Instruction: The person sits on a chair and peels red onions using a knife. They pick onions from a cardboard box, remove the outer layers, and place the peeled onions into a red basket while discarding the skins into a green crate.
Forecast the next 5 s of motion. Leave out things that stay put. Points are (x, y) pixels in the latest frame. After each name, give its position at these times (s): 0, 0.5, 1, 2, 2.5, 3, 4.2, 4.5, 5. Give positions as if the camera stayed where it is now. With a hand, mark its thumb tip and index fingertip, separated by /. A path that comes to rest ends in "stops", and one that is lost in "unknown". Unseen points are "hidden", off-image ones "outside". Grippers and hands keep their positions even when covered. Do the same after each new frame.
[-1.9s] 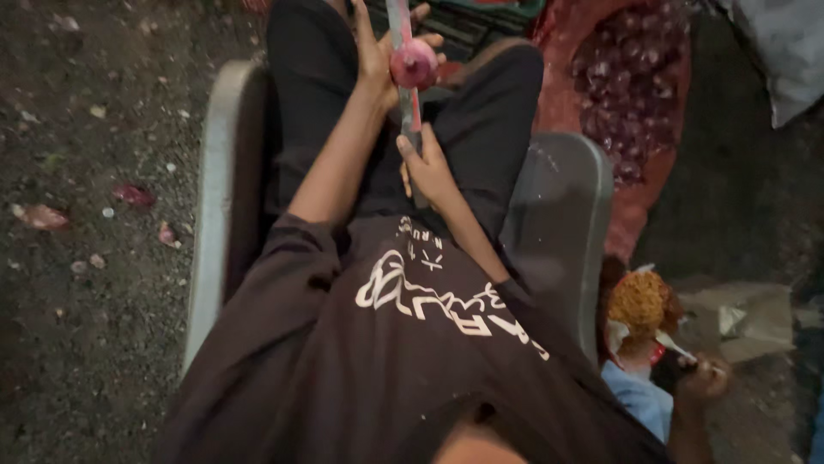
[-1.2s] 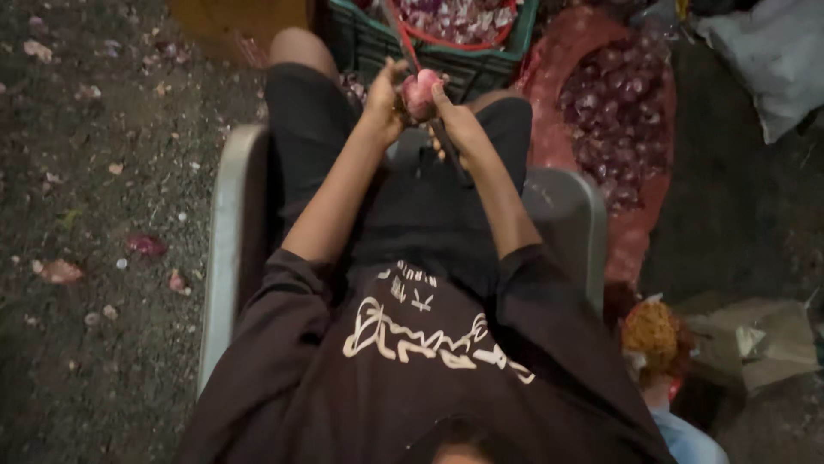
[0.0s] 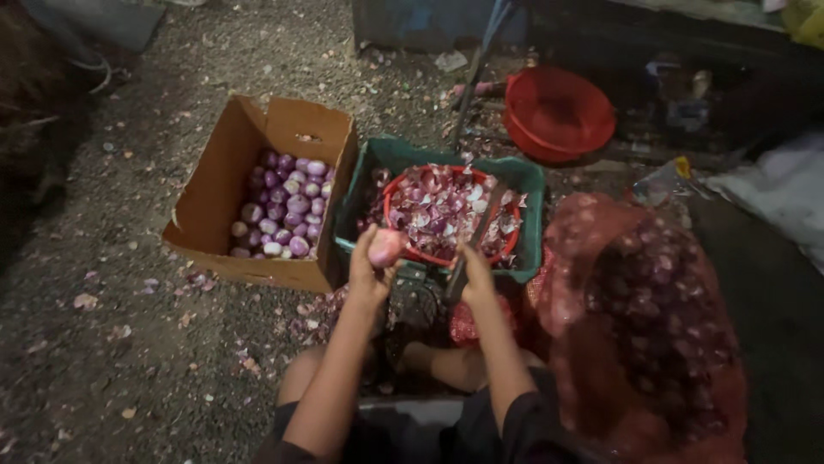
long knife with red edge: (475, 241) (386, 287) (362, 314) (369, 298) (371, 290) (363, 306) (365, 300) (378, 292) (380, 271)
red onion: (385, 247) (346, 256) (318, 268) (351, 281) (372, 290) (354, 283) (373, 295) (389, 293) (401, 289)
left hand: (372, 227)/(385, 231) (320, 237)/(335, 238) (299, 241)/(307, 241) (310, 257)/(353, 257) (326, 263)/(371, 259) (294, 249)/(360, 245) (314, 261)/(370, 250) (343, 251)/(398, 274) (378, 270)/(384, 267)
right hand: (462, 239)/(461, 245) (385, 331)/(383, 328) (368, 363)/(365, 357) (365, 345)/(362, 331) (367, 330)/(363, 318) (363, 351)/(359, 343) (367, 343)/(365, 343) (388, 319)/(380, 343) (401, 304)/(405, 325)

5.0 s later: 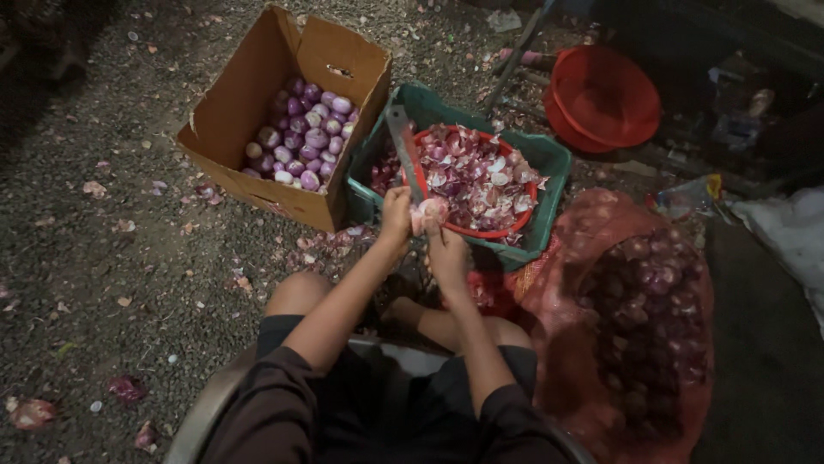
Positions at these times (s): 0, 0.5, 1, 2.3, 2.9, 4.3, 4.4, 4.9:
long knife with red edge: (416, 187) (476, 188) (492, 204) (442, 179) (401, 197) (450, 195) (453, 197) (435, 181)
red onion: (424, 215) (398, 204) (407, 201) (406, 196) (398, 185) (405, 193) (412, 195) (418, 205)
left hand: (406, 192)/(411, 191) (389, 180)/(398, 180) (395, 178)/(406, 182) (391, 172)/(394, 167) (378, 169)/(347, 140) (387, 175)/(369, 141) (396, 182)/(386, 141) (410, 193)/(416, 154)
right hand: (430, 221)/(427, 243) (487, 205)/(462, 222) (471, 202)/(475, 205) (425, 218)/(432, 215) (407, 241)/(417, 225) (415, 227)/(420, 218) (417, 224)/(424, 216) (410, 231)/(423, 215)

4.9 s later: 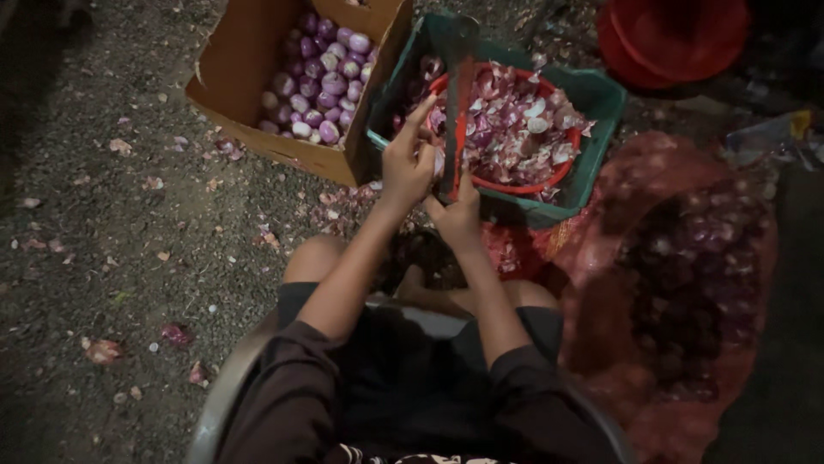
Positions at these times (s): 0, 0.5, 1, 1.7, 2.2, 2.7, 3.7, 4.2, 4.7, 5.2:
long knife with red edge: (455, 129) (466, 143) (508, 145) (470, 147) (478, 144) (483, 145) (489, 142) (517, 143) (511, 149) (534, 151)
red onion: (434, 161) (413, 157) (424, 153) (435, 171) (423, 154) (420, 152) (413, 155) (403, 151) (412, 148) (385, 132)
left hand: (425, 146)/(429, 98) (393, 128)/(397, 96) (432, 142)/(425, 131) (429, 149)/(421, 114) (440, 154)/(429, 131) (437, 159)/(416, 125) (435, 160)/(422, 140) (389, 126)/(408, 129) (434, 153)/(406, 120) (367, 109)/(384, 114)
right hand: (425, 190)/(441, 171) (442, 177)/(452, 171) (465, 168)/(470, 165) (450, 165)/(442, 167) (450, 173)/(445, 162) (445, 169)/(450, 166) (448, 177)/(457, 166) (469, 177)/(480, 165) (470, 181)/(481, 162) (490, 174)/(503, 163)

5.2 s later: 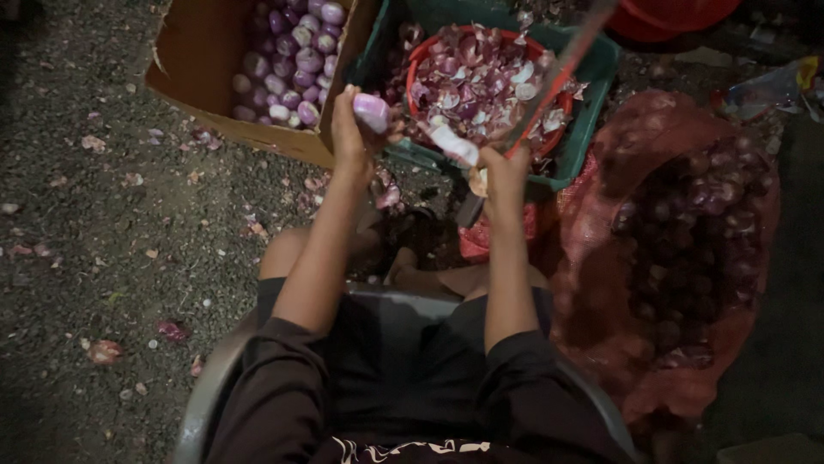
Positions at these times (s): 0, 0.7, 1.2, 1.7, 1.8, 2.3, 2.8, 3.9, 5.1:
long knife with red edge: (530, 119) (458, 108) (463, 116) (470, 124) (468, 127) (467, 121) (495, 144) (589, 139) (685, 215)
red onion: (371, 112) (405, 129) (404, 130) (412, 138) (404, 132) (410, 136) (326, 99) hidden hidden
left hand: (348, 89)/(368, 93) (404, 114)/(401, 97) (420, 120)/(404, 105) (411, 116)/(401, 103) (420, 118)/(406, 101) (421, 121)/(411, 104) (286, 72)/(313, 69) (411, 114)/(421, 114) (670, 94)/(685, 85)
right hand: (484, 148)/(497, 134) (424, 142)/(430, 134) (423, 142)/(434, 136) (438, 149)/(443, 136) (441, 147)/(441, 139) (444, 157)/(442, 138) (474, 133)/(470, 133) (571, 135)/(579, 125) (648, 228)/(655, 226)

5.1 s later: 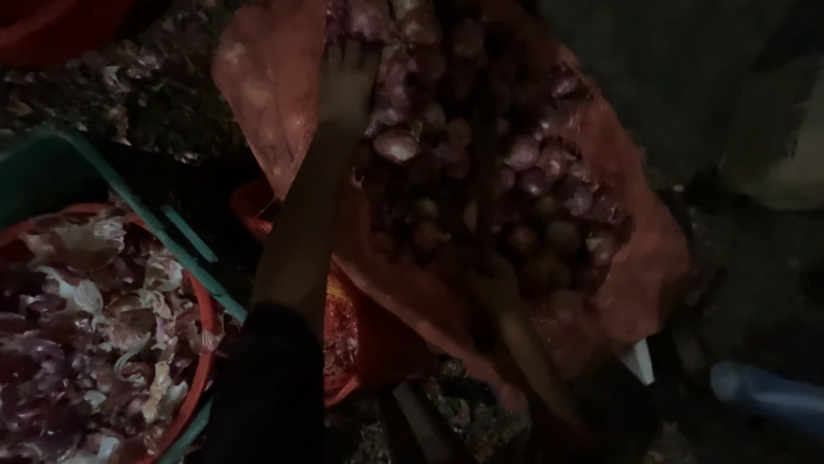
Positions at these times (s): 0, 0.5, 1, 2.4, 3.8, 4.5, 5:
long knife with red edge: (487, 193) (453, 210) outside outside outside outside outside
red onion: (359, 26) (353, 209) outside outside outside outside outside
left hand: (336, 76)/(341, 42) (330, 222)/(330, 167) outside outside outside outside outside
right hand: (461, 256)/(470, 232) (430, 264)/(443, 217) outside outside outside outside outside

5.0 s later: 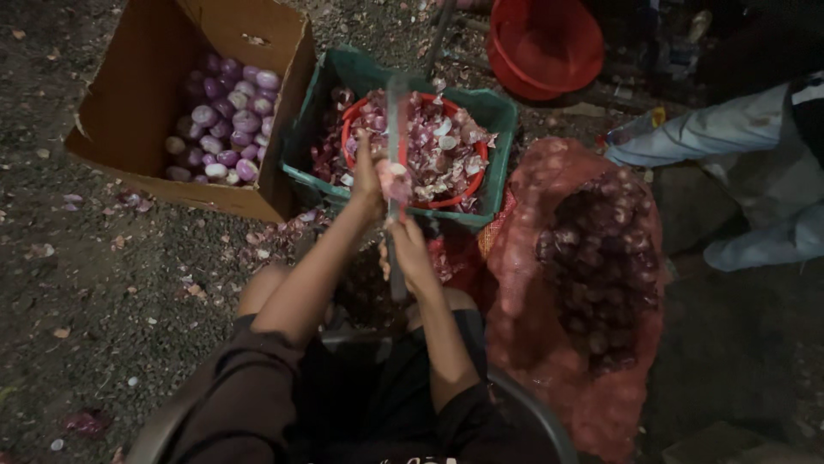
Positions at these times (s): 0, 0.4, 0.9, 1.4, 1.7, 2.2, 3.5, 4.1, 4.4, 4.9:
long knife with red edge: (398, 187) (395, 184) (400, 195) (411, 171) (415, 166) (438, 184) (417, 188) (379, 196) (375, 202) (381, 197)
red onion: (393, 180) (396, 182) (397, 190) (402, 195) (405, 190) (371, 170) (332, 140) (343, 143) (338, 142) (356, 153)
left hand: (358, 134)/(398, 156) (359, 132)/(400, 144) (371, 144)/(401, 161) (393, 165)/(404, 169) (390, 157)/(395, 163) (350, 147)/(372, 147) (309, 112)/(334, 108) (329, 110)/(339, 109) (321, 109)/(334, 108) (334, 111)/(366, 121)
right hand: (389, 222)/(385, 225) (389, 214)/(386, 223) (410, 196)/(398, 227) (416, 198)/(406, 227) (413, 206)/(420, 214) (455, 200)/(427, 225) (406, 221)/(405, 225) (379, 237)/(375, 240) (373, 240)/(372, 246) (371, 236)/(372, 238)

